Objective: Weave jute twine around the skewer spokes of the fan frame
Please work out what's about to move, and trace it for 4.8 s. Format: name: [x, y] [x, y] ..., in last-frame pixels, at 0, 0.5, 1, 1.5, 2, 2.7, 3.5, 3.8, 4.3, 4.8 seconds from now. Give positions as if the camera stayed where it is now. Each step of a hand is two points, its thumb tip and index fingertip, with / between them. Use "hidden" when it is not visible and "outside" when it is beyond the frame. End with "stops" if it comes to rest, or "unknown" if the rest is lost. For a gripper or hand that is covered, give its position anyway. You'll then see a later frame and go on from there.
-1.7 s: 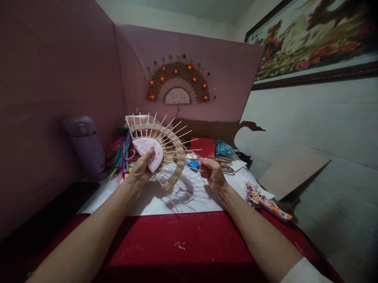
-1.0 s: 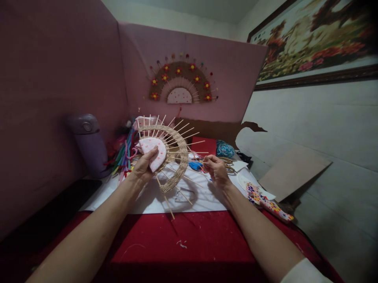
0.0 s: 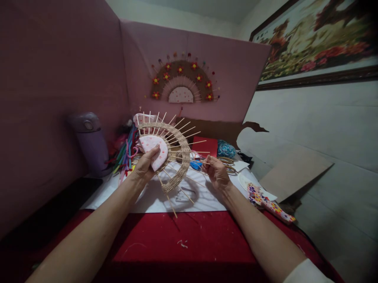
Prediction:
semicircular fan frame with skewer spokes: [168, 151] [167, 150] [164, 150] [167, 151] [167, 151] [168, 153] [185, 162] [189, 168] [182, 160] [180, 158]
jute twine strand: [198, 158] [200, 156] [195, 153] [190, 166] [192, 167] [192, 166] hidden hidden hidden hidden
left hand: [161, 148]/[161, 145] [160, 147]/[160, 145] [156, 146]/[157, 144] [159, 147]/[161, 145] [159, 148]/[161, 145] [159, 148]/[162, 146] [176, 161]/[180, 159] [180, 164]/[185, 165] [173, 158]/[178, 158] [171, 157]/[175, 155]
right hand: [208, 155]/[209, 164] [211, 155]/[213, 164] [203, 159]/[206, 167] [190, 170]/[191, 172] [193, 168]/[196, 172] [193, 168]/[195, 171] [195, 166]/[198, 168] [205, 165]/[203, 165] [196, 168]/[196, 168] [193, 169]/[195, 169]

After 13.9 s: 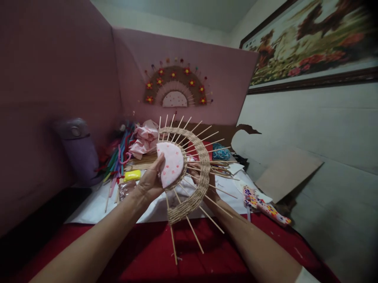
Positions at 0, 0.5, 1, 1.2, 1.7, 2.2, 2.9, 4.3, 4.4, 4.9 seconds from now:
semicircular fan frame with skewer spokes: [184, 164] [172, 159] [161, 154] [159, 153] [161, 154] [160, 153] [159, 150] [154, 150] stops
jute twine strand: hidden hidden [191, 167] [188, 167] [191, 167] [187, 171] [185, 172] [183, 168] stops
left hand: [166, 156]/[173, 155] [161, 156]/[164, 153] [149, 150]/[151, 148] [148, 149]/[151, 147] [150, 150]/[153, 148] [149, 149]/[151, 147] [147, 147]/[150, 146] [149, 154]/[148, 147] stops

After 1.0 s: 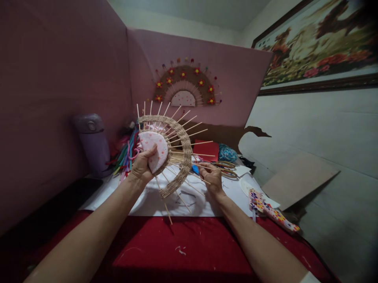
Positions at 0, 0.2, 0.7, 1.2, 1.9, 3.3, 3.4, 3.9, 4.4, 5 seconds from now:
semicircular fan frame with skewer spokes: [168, 151] [167, 150] [169, 151] [168, 150] [167, 147] [162, 146] stops
jute twine strand: [197, 166] [194, 165] [197, 165] [193, 169] [191, 170] [189, 166] stops
right hand: [197, 165]/[196, 166] [196, 166]/[194, 167] [198, 164]/[196, 166] [193, 169]/[194, 174] [191, 171]/[192, 176] [195, 167]/[194, 172] stops

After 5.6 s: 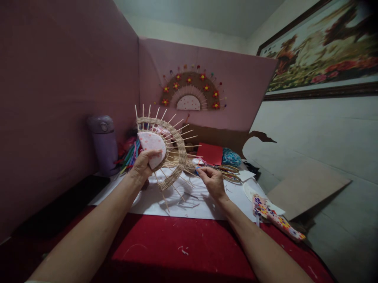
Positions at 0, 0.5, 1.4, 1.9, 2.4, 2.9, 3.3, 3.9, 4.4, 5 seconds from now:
jute twine strand: [192, 167] [189, 171] [189, 170] [188, 171] [187, 175] [189, 174] stops
right hand: [198, 170]/[197, 173] [193, 176]/[191, 179] [195, 174]/[194, 178] [193, 175]/[191, 181] [191, 177]/[186, 185] [192, 176]/[188, 181] [194, 172]/[195, 177] [193, 175]/[193, 178] stops

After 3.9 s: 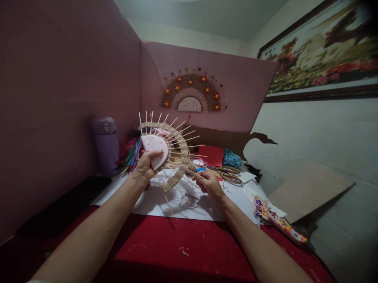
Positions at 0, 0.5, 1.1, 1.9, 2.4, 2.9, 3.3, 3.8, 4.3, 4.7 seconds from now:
right hand: [194, 176]/[194, 179] [194, 177]/[194, 181] [193, 175]/[194, 181] [191, 177]/[192, 183] [191, 177]/[192, 183] [191, 177]/[192, 183] [191, 178]/[192, 183] [189, 180]/[191, 186] stops

